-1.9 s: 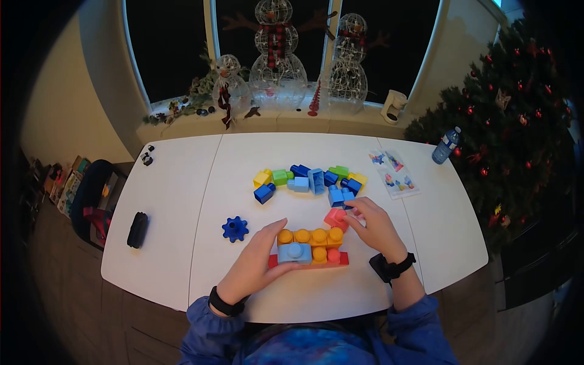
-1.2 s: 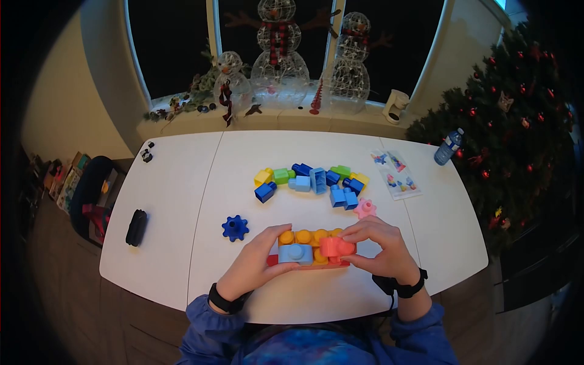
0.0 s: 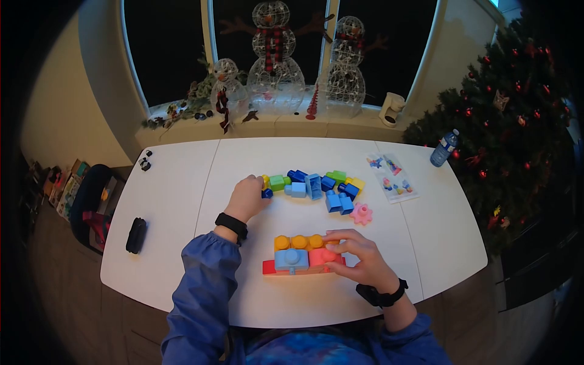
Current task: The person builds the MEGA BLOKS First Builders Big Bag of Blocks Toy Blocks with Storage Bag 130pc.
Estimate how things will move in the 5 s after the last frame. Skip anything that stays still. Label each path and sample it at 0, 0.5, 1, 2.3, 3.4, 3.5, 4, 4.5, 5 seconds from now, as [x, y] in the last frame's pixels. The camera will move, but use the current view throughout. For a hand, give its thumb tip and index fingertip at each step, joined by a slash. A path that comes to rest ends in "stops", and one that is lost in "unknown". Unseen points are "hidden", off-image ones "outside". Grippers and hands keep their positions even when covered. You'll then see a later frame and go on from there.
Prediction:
dark blue single block: [266, 193] [265, 199] [261, 202] [261, 200] [300, 239] stops
yellow single block: [265, 181] [265, 181] [264, 179] [282, 239] stops
dark blue single block: [349, 190] [349, 190] [349, 190] [349, 190] [349, 190] [349, 190] [347, 189] [334, 198] [319, 236]
left hand: [268, 201]/[261, 190] [262, 203]/[259, 194] [265, 185]/[257, 176] [259, 205]/[255, 193] [295, 247]/[300, 229] [296, 254]/[300, 228] [300, 265]/[291, 231] stops
right hand: [328, 266]/[329, 251] [327, 266]/[330, 251] [328, 266]/[329, 250] [327, 266]/[328, 249] [327, 266]/[327, 250] [327, 267]/[327, 250] [350, 193]/[349, 184] [339, 210]/[339, 184] [330, 241]/[321, 226]

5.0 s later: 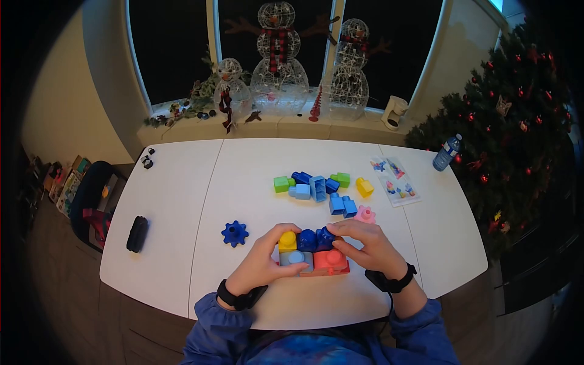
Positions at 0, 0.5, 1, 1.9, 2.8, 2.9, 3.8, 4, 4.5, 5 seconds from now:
yellow single block: [364, 187] [364, 184] [352, 192] [342, 237] stops
green single block: [283, 184] [283, 184] [283, 184] [283, 184] [283, 186] [282, 184] [287, 233] stops
dark blue single block: [331, 185] [331, 185] [331, 185] [331, 185] [331, 185] [331, 185] [331, 185] [333, 185] [332, 174] [308, 233]
left hand: [305, 268]/[298, 232] [305, 268]/[298, 231] [304, 269]/[298, 231] [287, 212]/[289, 192] [275, 190]/[287, 178] [279, 192]/[287, 174] [294, 250]/[287, 220] stops
right hand: [335, 243]/[327, 229] [361, 188]/[366, 178] [354, 201]/[357, 176] [341, 248]/[344, 235] [341, 247]/[343, 235] [342, 248]/[343, 234] [350, 221]/[347, 210] [333, 189]/[332, 180] [333, 182]/[334, 163] [313, 246]/[306, 220]

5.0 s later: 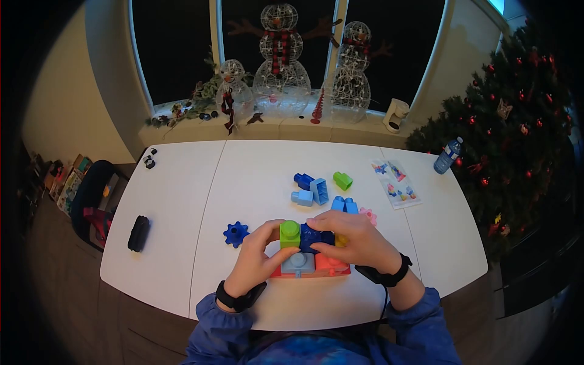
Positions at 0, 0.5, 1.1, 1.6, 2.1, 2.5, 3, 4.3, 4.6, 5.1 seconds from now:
dark blue single block: [304, 181] [304, 181] [298, 169] [331, 222] [333, 233] stops
green single block: [342, 181] [342, 181] [342, 181] [342, 181] [342, 181] [341, 180] [357, 194] [349, 230] stops
medium blue single block: [338, 204] [338, 204] [338, 204] [338, 204] [338, 204] [338, 204] [338, 204] [338, 204] [337, 205] [336, 188]
left hand: [297, 250]/[287, 224] [303, 252]/[297, 229] [302, 251]/[297, 230] [302, 251]/[297, 230] [303, 252]/[298, 227] [301, 250]/[297, 225] [301, 250]/[297, 225] [303, 254]/[296, 229] stops
right hand: [315, 247]/[309, 221] [313, 176]/[312, 167] [305, 175]/[298, 159] [340, 239]/[330, 209] [344, 230]/[334, 206] [341, 181]/[345, 172] [356, 207]/[360, 172] [330, 199]/[329, 182] [337, 218]/[335, 197] [329, 210]/[326, 172]

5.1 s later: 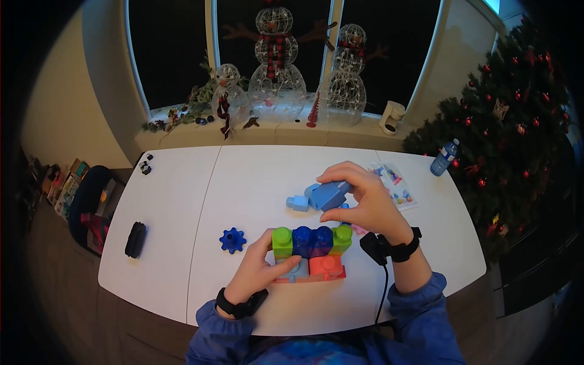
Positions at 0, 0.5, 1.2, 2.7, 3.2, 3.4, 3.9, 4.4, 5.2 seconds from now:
medium blue single block: [329, 195] [319, 213] [305, 238] stops
medium blue single block: [347, 214] [347, 214] [345, 210] [327, 236] stops
light blue curved block: [311, 193] [311, 193] [311, 193] [312, 195] [329, 176] [326, 201] [318, 221] stops
right hand: [323, 217]/[319, 179] [301, 247]/[275, 220] [342, 216]/[346, 205] [303, 202]/[306, 187] [328, 182]/[332, 147] [331, 214]/[337, 164] [323, 233]/[318, 202] [317, 245]/[315, 200] [297, 214]/[293, 205]

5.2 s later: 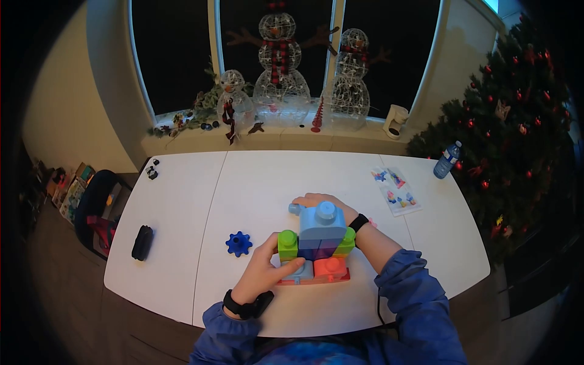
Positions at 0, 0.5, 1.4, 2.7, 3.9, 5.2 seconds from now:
toy block structure with red base: [315, 254] [315, 254] [314, 238] stops
coral pink block with peg: [330, 267] [330, 267] [329, 251] stops
green single block: [287, 242] [287, 242] [289, 219] stops
dark blue single block: [308, 254] [308, 254] [307, 232] stops
dark blue single block: [325, 253] [325, 253] [325, 233] stops
green single block: [347, 239] [347, 239] [343, 221] stops
medium blue single block: [309, 244] [309, 244] [309, 221] stops
medium blue single block: [329, 244] [329, 244] [329, 221] stops
light blue curved block: [322, 222] [322, 222] [321, 201] stops
light blue single block: [296, 208] [338, 175] [326, 175] stops
dark blue gear piece: [239, 244] [239, 244] [239, 244] [239, 244] [296, 267] [297, 262]
left hand: [302, 262]/[296, 239] [303, 260]/[296, 239] [302, 238]/[297, 216] [237, 236]/[227, 220] [299, 281]/[298, 249] [299, 275]/[284, 217]
right hand: [302, 218]/[298, 209] [337, 196]/[340, 142] [343, 223]/[347, 187] [339, 221]/[339, 211] [339, 222]/[339, 211] [344, 223]/[340, 210]

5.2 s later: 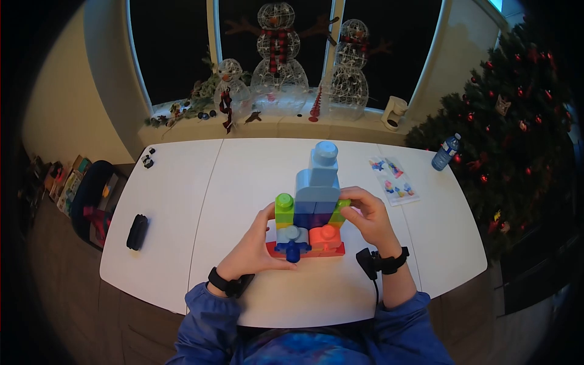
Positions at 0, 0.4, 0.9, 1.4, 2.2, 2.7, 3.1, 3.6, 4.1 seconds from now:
toy block structure with red base: [309, 228] [311, 227] [311, 228] [311, 227] [311, 225] [308, 203] stops
coral pink block with peg: [325, 238] [325, 238] [325, 238] [325, 238] [325, 238] [322, 211] [322, 206] stops
yellow single block: hidden hidden hidden [337, 224] [337, 224] [332, 201] stops
green single block: [284, 207] [284, 207] [284, 207] [284, 207] [284, 207] [284, 183] stops
dark blue single block: [303, 220] [303, 220] [303, 220] [303, 220] [303, 220] [301, 195] stops
dark blue single block: [320, 220] [320, 220] [320, 220] [320, 220] [320, 220] [318, 195] [317, 191] stops
green single block: [340, 210] [343, 208] [343, 208] [343, 208] [343, 208] [336, 184] [334, 180] stops
medium blue single block: [305, 207] [305, 207] [305, 207] [305, 207] [305, 207] [302, 182] [302, 177] stops
medium blue single block: [325, 207] [325, 207] [325, 207] [325, 207] [325, 207] [321, 182] [320, 177] stops
light blue curved block: [317, 189] [317, 189] [317, 189] [317, 189] [317, 189] [313, 163] [312, 159] stops
light blue single block: [324, 162] [324, 162] [324, 162] [324, 162] [324, 162] [318, 137] [316, 134] stops
dark blue gear piece: [292, 250] [293, 250] [293, 250] [293, 250] [293, 250] [289, 224] stops
pink gear piece: hidden [360, 216] [344, 262] [326, 253] [328, 249] [323, 225] [322, 219] stops
left hand: [294, 263]/[279, 203] [299, 235]/[304, 213] [299, 236]/[305, 218] [300, 235]/[304, 220] [286, 253]/[261, 201] [296, 228]/[277, 182] [298, 230]/[276, 179] [151, 237]/[115, 206] [68, 311]/[56, 298]
right hand: [341, 210]/[337, 197] [358, 220]/[365, 210] [345, 273]/[354, 262] [330, 264]/[333, 261] [335, 256]/[359, 203] [318, 232]/[333, 184] [318, 227]/[332, 180] [435, 228]/[464, 191] [524, 277]/[535, 269]

